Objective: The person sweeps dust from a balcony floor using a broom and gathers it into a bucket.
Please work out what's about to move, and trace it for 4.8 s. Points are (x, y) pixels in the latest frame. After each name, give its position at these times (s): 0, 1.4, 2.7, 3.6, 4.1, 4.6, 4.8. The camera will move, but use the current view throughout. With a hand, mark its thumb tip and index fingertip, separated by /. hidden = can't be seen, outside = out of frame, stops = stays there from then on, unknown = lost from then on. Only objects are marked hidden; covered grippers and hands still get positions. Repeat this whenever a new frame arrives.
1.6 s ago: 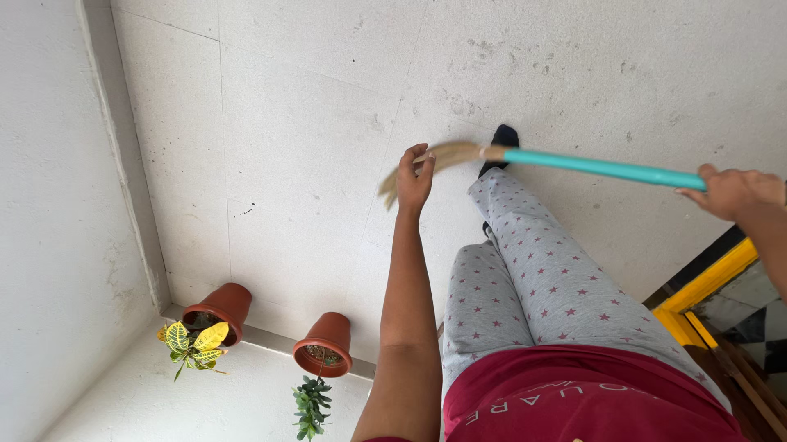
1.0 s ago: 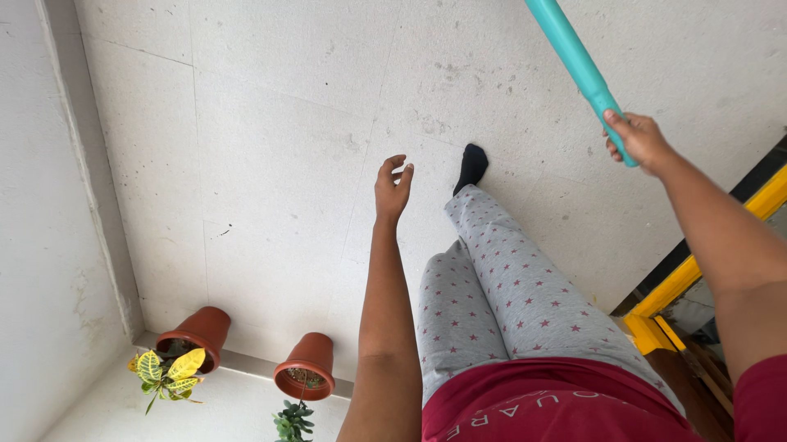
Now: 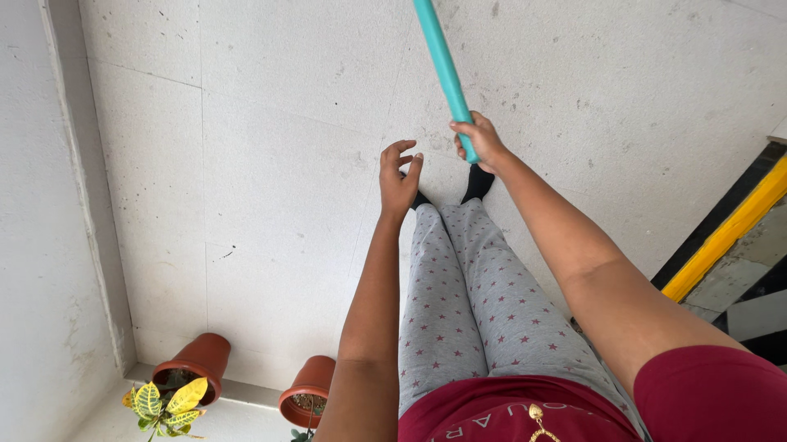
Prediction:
grass broom with teal handle: (427, 15) (542, 5) (680, 113) outside (743, 136) (531, 56) (529, 55)
left hand: (420, 158)/(413, 145) (353, 165)/(347, 160) (463, 150)/(455, 137) (545, 169)/(539, 159) (553, 161)/(547, 151) (508, 145)/(503, 135) (478, 151)/(472, 141)
right hand: (451, 126)/(453, 125) (469, 183)/(478, 181) (618, 290)/(617, 294) (725, 288)/(727, 284) (705, 162)/(717, 162) (531, 153)/(544, 136) (537, 124)/(543, 119)

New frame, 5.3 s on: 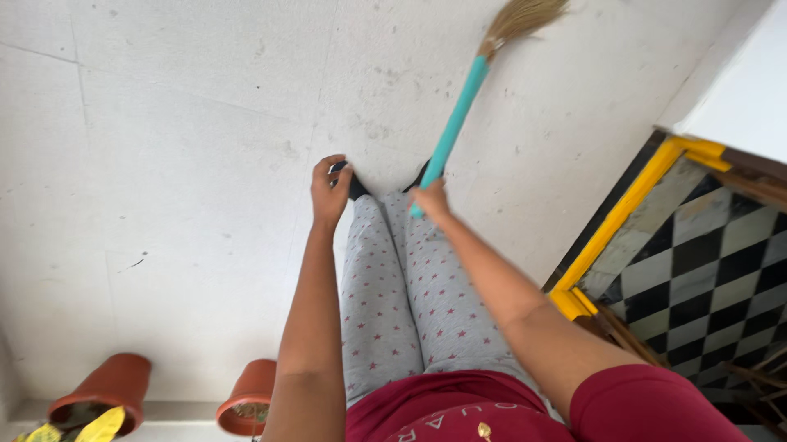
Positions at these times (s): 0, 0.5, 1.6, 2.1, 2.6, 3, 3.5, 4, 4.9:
grass broom with teal handle: (476, 74) (314, 23) (393, 2) (434, 133) (369, 6) (573, 106) outside (672, 84) outside
left hand: (348, 168)/(342, 157) (300, 155)/(290, 144) (302, 150)/(294, 137) (317, 162)/(309, 151) (340, 151)/(330, 139) (385, 138)/(377, 125) (421, 145)/(412, 133) (481, 119)/(467, 98) outside
right hand: (414, 190)/(429, 179) (339, 132)/(346, 126) (405, 129)/(407, 114) (385, 244)/(388, 245) (393, 166)/(400, 151) (503, 174)/(504, 176) (478, 145)/(478, 143) (580, 240)/(590, 232) (518, 81)/(517, 64)

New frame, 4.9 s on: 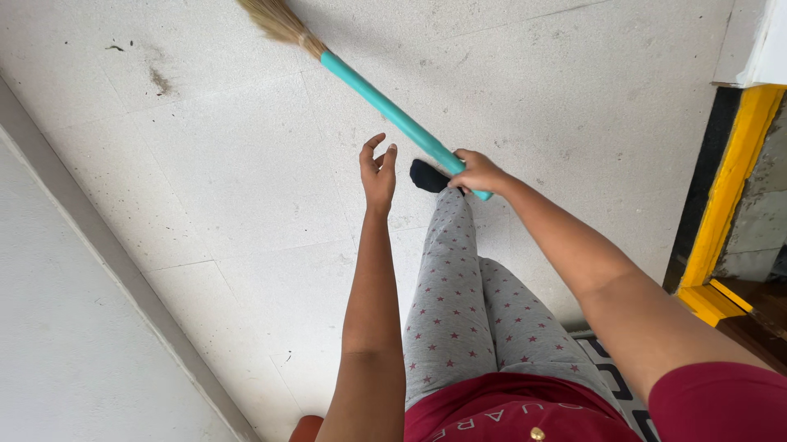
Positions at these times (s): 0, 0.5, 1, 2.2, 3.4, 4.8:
grass broom with teal handle: (339, 68) (575, 19) (332, 96) (643, 95) (638, 139) outside
left hand: (392, 146)/(383, 136) (378, 131)/(369, 122) (393, 147)/(384, 138) (581, 11)/(566, 3) outside outside/(511, 9)
right hand: (451, 186)/(450, 165) (546, 71)/(549, 70) (445, 193)/(447, 174) (740, 272)/(753, 272) (678, 295)/(666, 295) (730, 206)/(725, 220)

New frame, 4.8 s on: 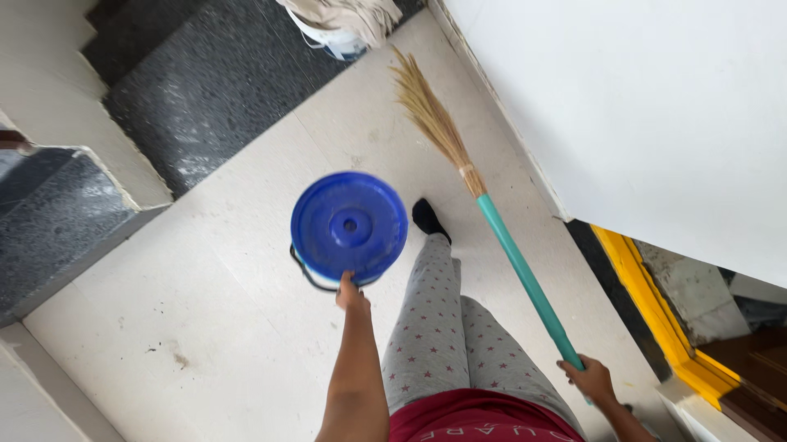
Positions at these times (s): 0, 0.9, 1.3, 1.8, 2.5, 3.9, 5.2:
grass broom with teal handle: (488, 209) (459, 175) (406, 208) (461, 189) (356, 241) (345, 210) (332, 122)
blue lidded bucket: (349, 230) (311, 318) (309, 322) (307, 369) (315, 348) (336, 314) (438, 119)
left hand: (350, 270)/(351, 276) (337, 332)/(349, 326) (338, 336)/(350, 332) (334, 374)/(346, 367) (331, 364)/(346, 360) (356, 333)/(364, 331) (428, 158)/(420, 160)
right hand: (550, 356)/(559, 363) (512, 287)/(507, 295) (437, 290)/(443, 297) (488, 297)/(492, 305) (443, 331)/(448, 334) (450, 321)/(446, 305) (433, 248)/(429, 239)

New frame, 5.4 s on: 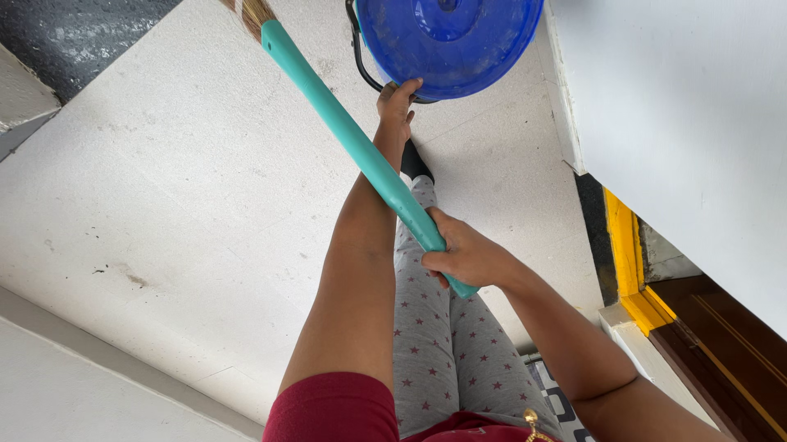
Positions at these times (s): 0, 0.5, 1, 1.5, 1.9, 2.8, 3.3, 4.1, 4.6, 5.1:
grass broom with teal handle: (283, 49) (272, 17) (271, 32) (279, 66) (266, 126) (228, 407) (217, 382) (203, 353) (194, 207) (294, 208)
blue lidded bucket: (445, 34) (457, 15) (449, 32) (447, 53) (437, 19) stops
left hand: (421, 79)/(410, 82) (434, 54)/(421, 54) (429, 77)/(415, 76) (410, 83)/(407, 86) (375, 149)/(384, 135) (282, 400)/(305, 344) (253, 429)/(267, 372) (285, 423)/(286, 381) (288, 381)/(289, 340) (274, 349)/(279, 319)
right hand: (425, 262)/(419, 233) (421, 244)/(415, 216) (422, 250)/(415, 222) (417, 267)/(412, 238) (426, 318)/(418, 278) (357, 397)/(346, 395) unknown

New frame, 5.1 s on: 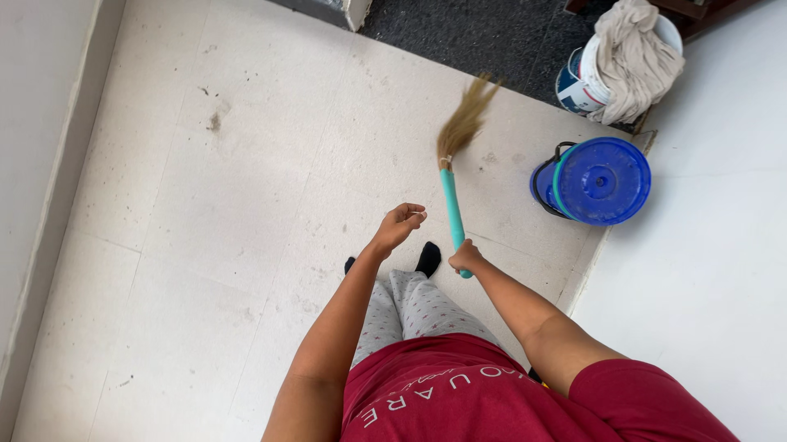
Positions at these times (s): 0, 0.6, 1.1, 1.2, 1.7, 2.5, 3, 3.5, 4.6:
grass broom with teal handle: (448, 182) (437, 93) (509, 77) (487, 70) (366, 150) (341, 173) (315, 125) (279, 189) (262, 156)
left hand: (424, 215)/(423, 210) (398, 207)/(401, 206) (389, 215)/(393, 216) (391, 217)/(395, 218) (388, 207)/(394, 206) (333, 228)/(339, 225) (320, 245)/(324, 240) (303, 255)/(305, 250) (294, 255)/(298, 250)
right hand: (455, 262)/(468, 245) (494, 211)/(497, 204) (503, 129)/(510, 138) (488, 131)/(499, 134) (417, 229)/(427, 224) (372, 259)/(377, 259) (362, 236)/(370, 223) (327, 268)/(329, 267) (336, 245)/(341, 242)

